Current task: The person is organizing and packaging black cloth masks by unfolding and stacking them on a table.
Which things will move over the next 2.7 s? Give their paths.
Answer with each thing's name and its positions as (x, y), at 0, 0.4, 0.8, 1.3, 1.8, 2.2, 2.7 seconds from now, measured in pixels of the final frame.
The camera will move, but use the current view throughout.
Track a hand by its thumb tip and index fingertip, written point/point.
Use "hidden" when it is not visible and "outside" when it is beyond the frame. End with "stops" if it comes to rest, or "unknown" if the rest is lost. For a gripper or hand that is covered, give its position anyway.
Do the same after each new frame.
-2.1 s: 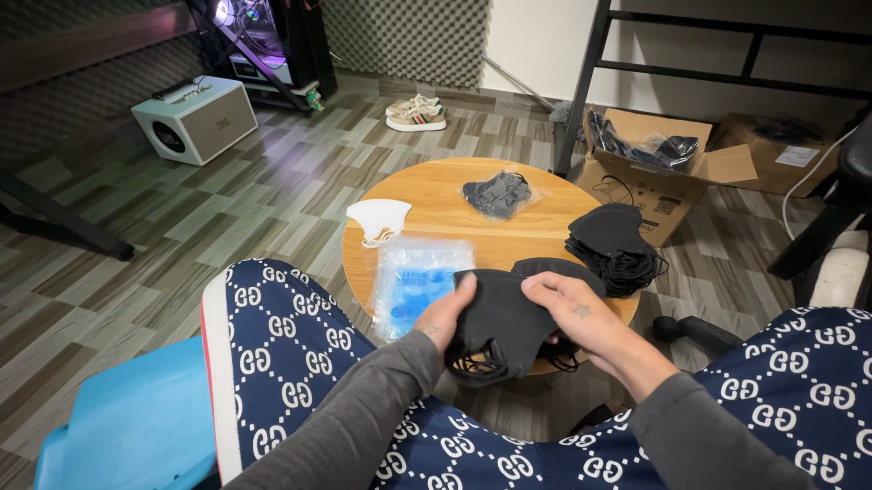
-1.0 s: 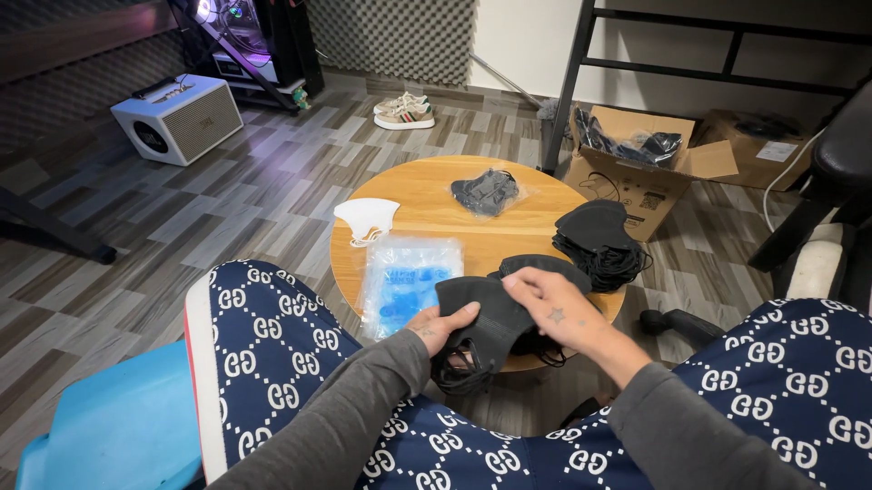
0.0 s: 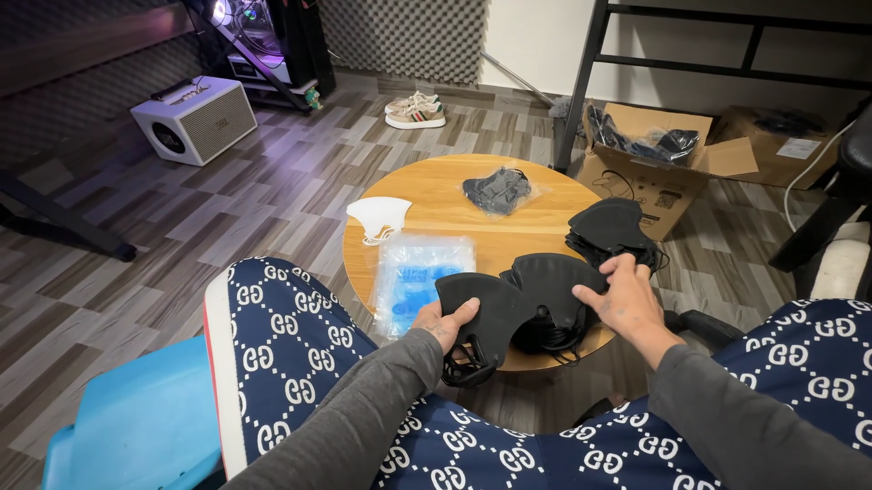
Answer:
stack of black cloth masks: (484, 318) (483, 317) (483, 317) (473, 317) (488, 320) (495, 321) (503, 317)
black cloth mask: (556, 283) (555, 281) (573, 274) (508, 302) (498, 304) stops
left hand: (475, 299)/(468, 302) (475, 299)/(468, 301) (474, 298)/(468, 302) (472, 292)/(475, 297) (483, 270)/(470, 290) (502, 273)/(494, 288) (467, 261)/(480, 254)
right hand: (579, 292)/(606, 273) (591, 286)/(602, 281) (617, 266)/(615, 259) (543, 278)/(542, 281) (528, 292)/(540, 290) (519, 283)/(511, 290) (525, 285)/(506, 294)

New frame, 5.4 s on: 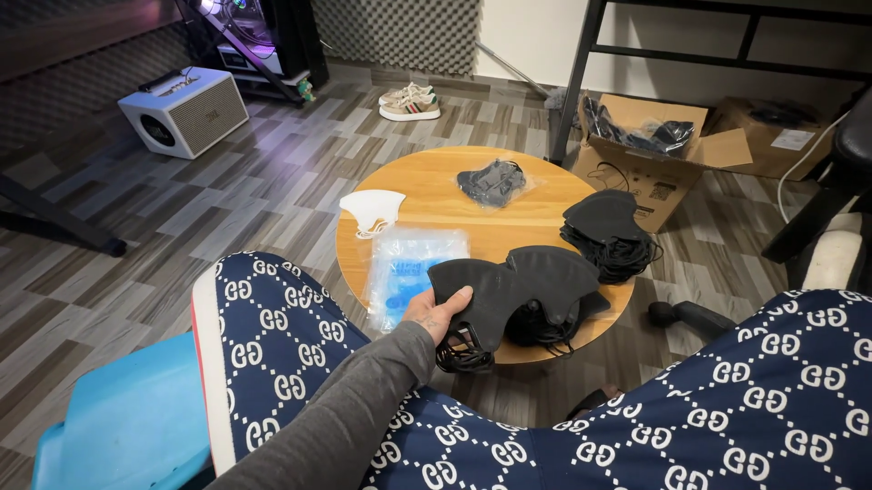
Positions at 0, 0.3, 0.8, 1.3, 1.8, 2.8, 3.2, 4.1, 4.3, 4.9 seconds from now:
black cloth mask: (552, 276) (552, 276) (544, 275) (558, 276) (562, 302) (492, 300) (495, 298) hidden hidden hidden
left hand: (468, 287)/(466, 290) (468, 288)/(464, 283) (466, 286)/(463, 289) (467, 285)/(463, 287) (459, 277)/(452, 282) (489, 265)/(480, 279) (452, 249)/(464, 243) (472, 292)/(461, 297) stops

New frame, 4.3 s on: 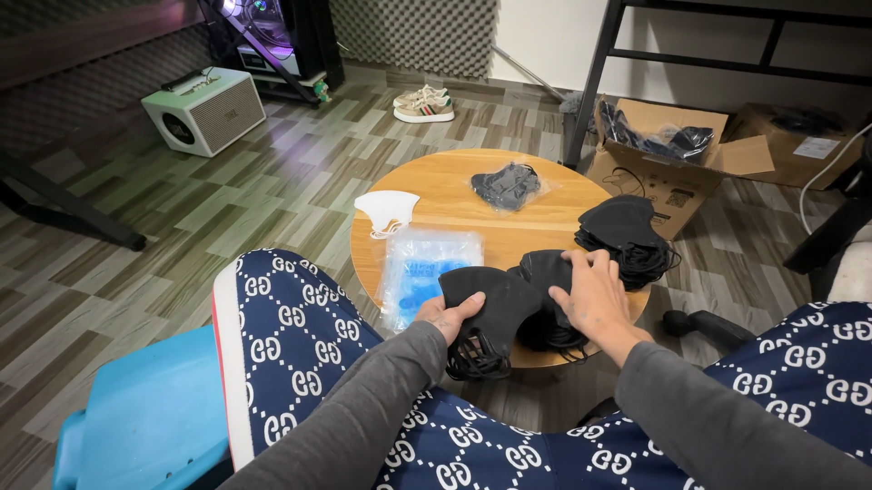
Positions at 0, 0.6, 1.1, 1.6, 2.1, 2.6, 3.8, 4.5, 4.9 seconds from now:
stack of black cloth masks: (488, 313) (488, 311) (482, 305) (493, 320) (501, 315) (507, 314) (487, 312) stops
black cloth mask: (550, 275) (556, 275) (591, 287) (501, 306) (507, 303) (514, 305) hidden hidden hidden
left hand: (482, 294)/(473, 298) (481, 293)/(475, 297) (482, 285)/(476, 292) (496, 296)/(494, 299) (484, 251)/(498, 278) (509, 253)/(500, 269) (483, 294)/(471, 301) (484, 297)/(477, 301) (484, 297)/(478, 299)
right hand: (555, 289)/(567, 259) (565, 284)/(582, 256) (604, 254)/(600, 254) (512, 282)/(517, 272) (519, 275)/(523, 267) (525, 270)/(517, 281) (553, 291)/(559, 273) (566, 299)/(584, 258) (574, 293)/(591, 259)

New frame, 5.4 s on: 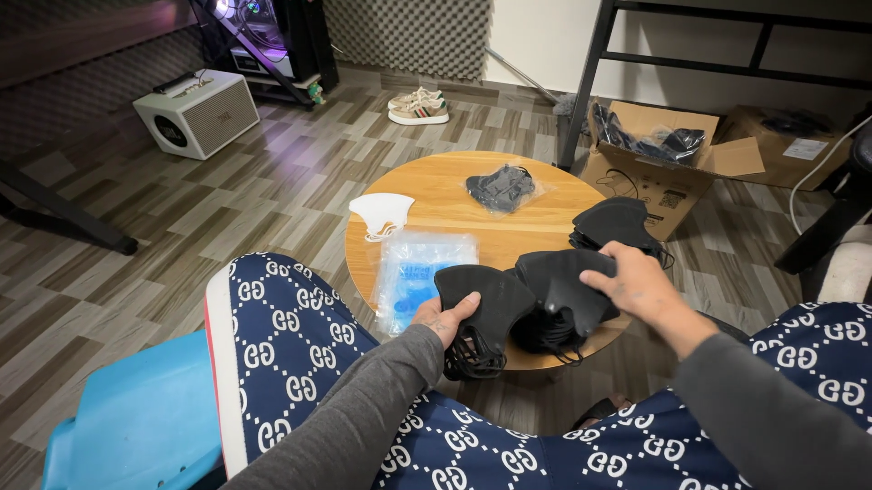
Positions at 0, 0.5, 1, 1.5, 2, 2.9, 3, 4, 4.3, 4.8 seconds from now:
stack of black cloth masks: (484, 312) (471, 300) (484, 313) (495, 315) (504, 315) (494, 321) (490, 320) (487, 315) stops
black cloth mask: (567, 284) (548, 327) (497, 311) (500, 304) (509, 304) hidden hidden hidden hidden hidden
black cloth mask: hidden hidden hidden hidden (558, 269) (558, 269) (558, 269) (558, 269) (557, 283) (575, 277)
left hand: (478, 295)/(473, 300) (476, 290)/(470, 290) (489, 294)/(489, 299) (479, 268)/(491, 283) (456, 253)/(470, 246) (498, 298)/(496, 310) (482, 297)/(477, 307) (480, 293)/(476, 299) (483, 295)/(477, 301) (490, 293)/(480, 299)
right hand: (583, 276)/(596, 269) (557, 291)/(543, 312) (515, 291)/(523, 282) (525, 282)/(533, 280) (529, 277)/(515, 293) (511, 274)/(504, 281) (523, 260)/(517, 272) (572, 291)/(590, 266) (579, 281)/(594, 267) (605, 257)/(603, 248)

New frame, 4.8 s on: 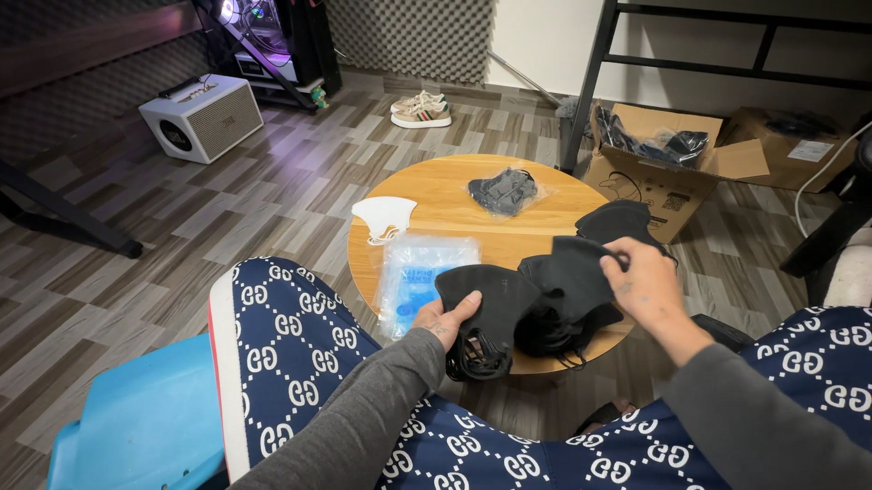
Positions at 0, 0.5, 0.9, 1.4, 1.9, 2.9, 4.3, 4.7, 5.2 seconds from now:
stack of black cloth masks: (485, 313) (477, 309) (493, 315) (497, 311) (500, 307) (508, 318) (564, 287) (562, 296) (560, 300)
black cloth mask: (575, 276) (519, 321) (496, 303) (496, 303) (500, 298) hidden hidden hidden hidden
left hand: (491, 293)/(482, 300) (487, 293)/(482, 298) (487, 291)/(484, 288) (498, 275)/(498, 288) (463, 251)/(477, 240) (501, 292)/(490, 287) (431, 256)/(396, 264) (403, 294)/(373, 281) (424, 270)/(416, 248)
right hand: (607, 258)/(605, 249) (525, 291)/(513, 297) (519, 284)/(528, 274) (524, 268)/(529, 257) (525, 278)/(508, 285) (514, 276)/(512, 265) (567, 262)/(575, 282) (562, 270)/(569, 292) (562, 275)/(565, 292)

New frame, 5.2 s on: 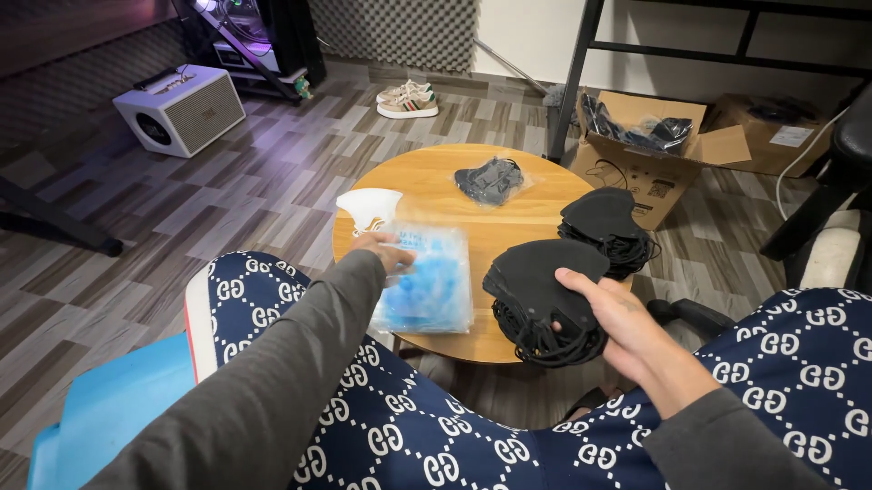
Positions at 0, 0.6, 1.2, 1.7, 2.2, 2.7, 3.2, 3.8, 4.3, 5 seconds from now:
stack of black cloth masks: (548, 294) (557, 218) (539, 254) (519, 291) (525, 277) (515, 286) (512, 292) (498, 282) (505, 265) (531, 250)
clear plastic bag: (424, 272) (476, 239) (503, 272) (505, 290) (511, 277) (510, 286) (511, 293) (498, 280) (506, 263) (524, 249)
left hand: (412, 265)/(403, 242) (467, 258)/(452, 248) (493, 275)/(481, 248) (513, 280)/(505, 241) (479, 261)/(465, 254) (504, 275)/(490, 278) (509, 283)/(491, 284) (480, 269)/(456, 274) (497, 246)/(472, 260) (531, 269)/(508, 260)
right hand: (549, 268)/(553, 285) (560, 199)/(561, 196) (515, 245)/(512, 234) (520, 289)/(533, 290) (530, 277)/(532, 284) (517, 284)/(514, 296) (513, 290)/(513, 305) (582, 248)/(571, 257) (520, 272)/(515, 277) (572, 252)/(568, 258)

